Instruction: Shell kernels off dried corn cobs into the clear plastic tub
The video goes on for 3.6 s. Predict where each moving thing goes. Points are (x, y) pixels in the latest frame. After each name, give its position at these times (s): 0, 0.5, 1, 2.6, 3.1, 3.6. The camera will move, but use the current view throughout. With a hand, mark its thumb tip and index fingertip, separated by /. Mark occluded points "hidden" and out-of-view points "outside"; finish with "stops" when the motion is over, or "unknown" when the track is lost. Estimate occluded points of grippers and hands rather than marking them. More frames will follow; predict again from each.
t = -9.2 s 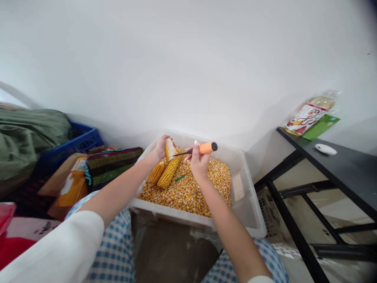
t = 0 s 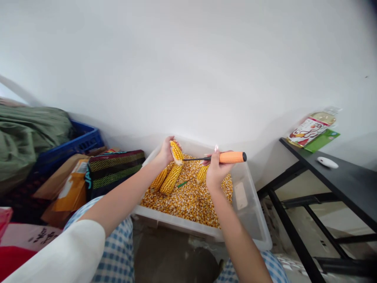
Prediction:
orange-handled screwdriver: (217, 158) (211, 167) (223, 157) (220, 160) stops
right hand: (218, 149)/(223, 155) (204, 158)/(212, 164) (226, 148)/(232, 151) (220, 151)/(224, 156) stops

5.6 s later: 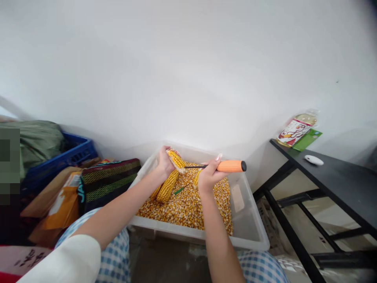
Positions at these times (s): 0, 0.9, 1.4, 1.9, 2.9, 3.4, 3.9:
orange-handled screwdriver: (216, 166) (214, 160) (207, 168) (206, 172) (208, 166) (194, 180) (201, 161)
partly shelled corn cob: hidden (173, 160) (174, 161) (175, 163) (176, 165) (178, 168) (181, 171)
right hand: (218, 157)/(220, 162) (219, 153)/(216, 158) (201, 164)/(206, 164) (202, 167)/(207, 168) (208, 158)/(207, 163) (183, 178)/(193, 176) (200, 154)/(202, 155)

